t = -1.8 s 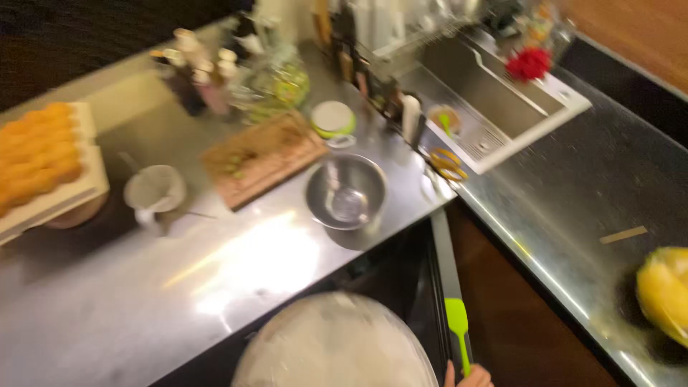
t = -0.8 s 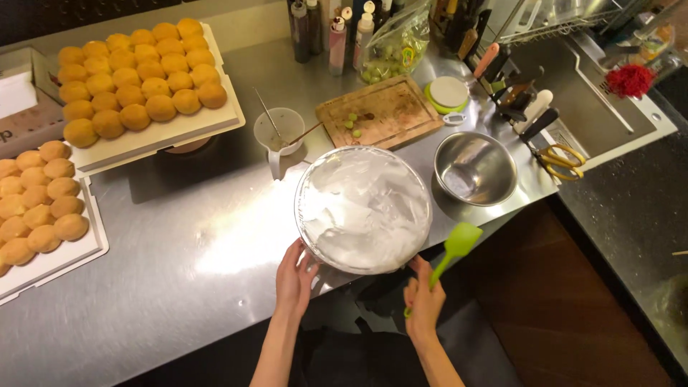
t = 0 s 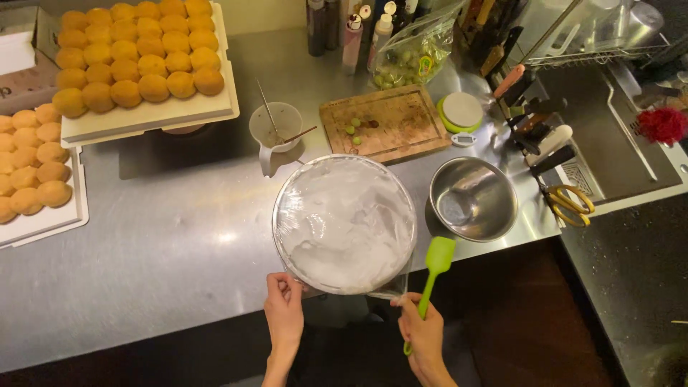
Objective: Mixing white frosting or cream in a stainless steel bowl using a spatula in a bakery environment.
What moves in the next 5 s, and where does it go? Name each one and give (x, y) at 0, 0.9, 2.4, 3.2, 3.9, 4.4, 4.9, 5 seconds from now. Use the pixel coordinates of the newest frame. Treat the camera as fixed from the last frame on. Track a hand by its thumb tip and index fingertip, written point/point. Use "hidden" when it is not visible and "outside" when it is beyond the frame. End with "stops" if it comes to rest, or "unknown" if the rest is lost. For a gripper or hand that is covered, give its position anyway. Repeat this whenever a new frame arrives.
green silicone spatula: (428, 288) (436, 197) (352, 230) (344, 236) (337, 233) (517, 234) (527, 202) (524, 193)
clear plastic wrap sheet: (344, 224) (348, 190) (333, 181) stops
left hand: (295, 278)/(292, 280) (271, 268)/(267, 260) (287, 260)/(291, 247) (288, 260)/(290, 248) (288, 261)/(292, 247) (286, 265)/(286, 253) (284, 268)/(287, 260) (282, 269)/(290, 263)
right hand: (399, 297)/(398, 297) (445, 214)/(443, 201) (359, 235)/(360, 229) (352, 239)/(352, 233) (346, 241)/(346, 233) (499, 245)/(513, 234) (532, 212)/(544, 211) (540, 207)/(551, 202)

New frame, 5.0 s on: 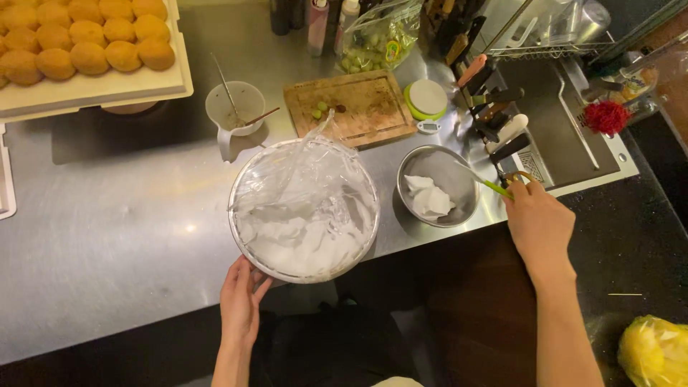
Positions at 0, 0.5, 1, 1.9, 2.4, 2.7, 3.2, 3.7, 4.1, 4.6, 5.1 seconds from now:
green silicone spatula: (490, 185) (358, 210) (323, 250) (468, 196) (476, 191) (475, 198) (432, 210) (323, 215) (314, 232) (311, 235) (427, 205)
left hand: (244, 263)/(253, 255) (248, 270)/(273, 260) (258, 267)/(277, 255) (243, 266)/(264, 261) (232, 269)/(245, 261) (230, 270)/(241, 260) (239, 260)/(242, 243) (247, 260)/(242, 240) (241, 260)/(242, 239) (241, 262)/(240, 241) (198, 280)/(219, 263)
right hand: (504, 199)/(515, 195) (372, 223)/(367, 216) (335, 250)/(337, 245) (467, 217)/(472, 206) (485, 210)/(489, 202) (480, 214)/(486, 208) (445, 224)/(446, 214) (334, 217)/(336, 214) (325, 230)/(323, 227) (321, 232)/(318, 233) (434, 222)/(427, 210)

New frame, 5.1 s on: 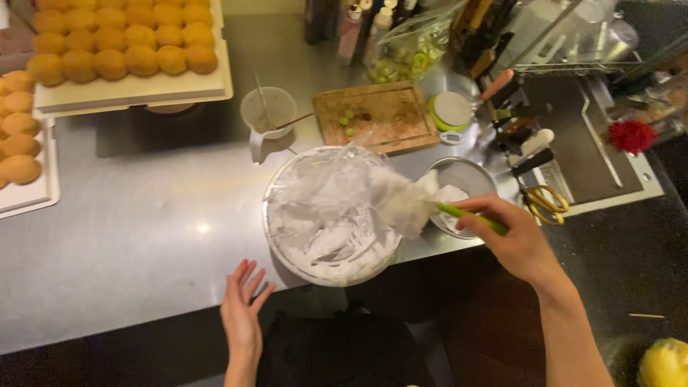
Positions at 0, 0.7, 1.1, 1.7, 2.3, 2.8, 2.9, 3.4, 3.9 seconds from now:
green silicone spatula: (449, 210) (528, 190) (481, 230) (503, 230) (504, 236) (504, 236) (498, 234) (504, 233) (545, 243)
small steel bowl: (461, 198) (461, 198) (461, 198) (461, 198) (461, 198) (461, 198) (461, 198) (471, 207) (486, 201)
left hand: (228, 277)/(246, 262) (237, 280)/(242, 268) (255, 285)/(255, 272) (267, 288)/(261, 274) (312, 241)/(309, 237) (357, 237)/(363, 236) (413, 270)/(425, 272) (434, 218)/(428, 206) (321, 200)/(309, 191)
right hand: (456, 226)/(449, 215) (541, 208)/(545, 203) (494, 236)/(494, 234) (511, 237)/(516, 236) (461, 191)/(458, 179) (485, 200)/(498, 191) (498, 238)/(514, 227) (509, 242)/(522, 242) (407, 145)/(406, 135)

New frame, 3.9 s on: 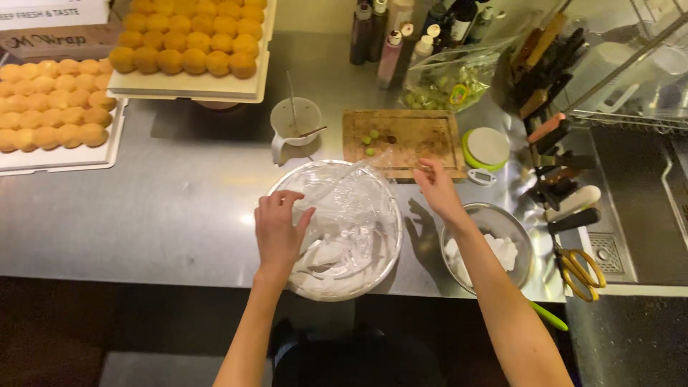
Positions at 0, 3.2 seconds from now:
large steel bowl of white cream: (332, 230) outside
clear plastic wrap sheet: (337, 192) outside
left hand: (309, 208)/(300, 197) (295, 386)/(316, 386)
right hand: (418, 174)/(421, 164) outside

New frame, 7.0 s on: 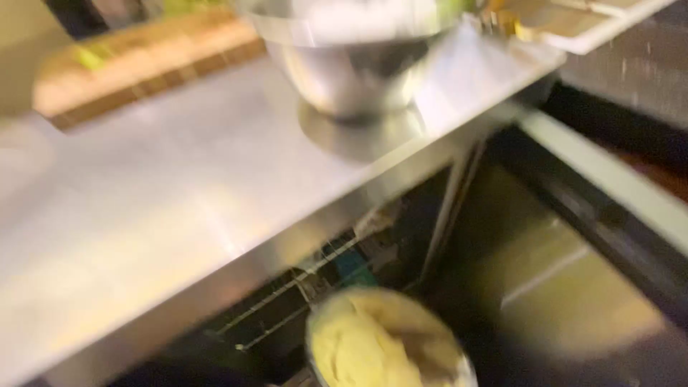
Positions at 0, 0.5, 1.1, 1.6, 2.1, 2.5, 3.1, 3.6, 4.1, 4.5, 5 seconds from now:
green silicone spatula: (494, 6) (494, 6) (494, 6) (494, 6) (494, 6) (494, 6) (483, 30) (496, 24) (493, 31) (569, 5) outside
small steel bowl: (355, 45) (355, 45) (355, 45) (355, 45) (355, 45) (355, 45) (355, 45) (426, 36) (430, 12) (419, 26) (418, 33)
large steel bowl of yellow cream: hidden hidden (162, 124) (170, 117) (161, 134) (176, 123) stops
clear plastic wrap sheet: hidden hidden (217, 188) (212, 154) (201, 170) (141, 107) (159, 92) stops
steel refrigerator door: (581, 236) (581, 236) (486, 272) hidden hidden hidden hidden hidden hidden hidden hidden

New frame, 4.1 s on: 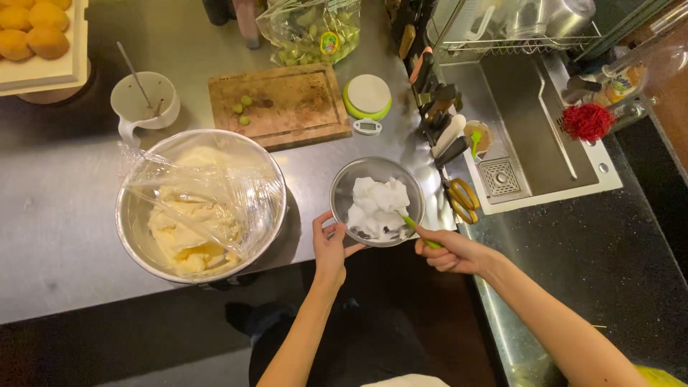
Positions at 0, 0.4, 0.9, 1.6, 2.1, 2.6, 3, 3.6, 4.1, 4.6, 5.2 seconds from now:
green silicone spatula: (412, 224) (458, 239) (441, 229) (199, 241) (195, 235) (185, 235) (195, 218) (332, 181) (220, 239) (175, 248) (157, 242)
small steel bowl: (376, 201) (371, 199) (370, 200) (352, 177) stops
large steel bowl of yellow cream: (201, 205) (201, 205) (201, 205) (201, 205) (184, 196) (166, 192) (151, 196) (162, 198) (146, 191) (144, 188) (165, 193)
left hand: (343, 222)/(336, 211) (335, 222)/(327, 211) (330, 217)/(325, 206) (133, 291)/(150, 287) (101, 260)/(123, 238) (96, 260)/(127, 238) (84, 257)/(116, 243) (99, 255)/(122, 243) (102, 255)/(125, 236) (97, 260)/(128, 235) (112, 268)/(138, 243)
right hand: (420, 230)/(421, 254) (469, 254)/(475, 279) (467, 239)/(478, 238) (229, 262)/(215, 243) (203, 241)/(212, 232) (197, 241)/(205, 232) (209, 231)/(214, 217) (349, 202)/(358, 197) (234, 260)/(232, 253) (180, 257)/(191, 251) (165, 257)/(173, 246)

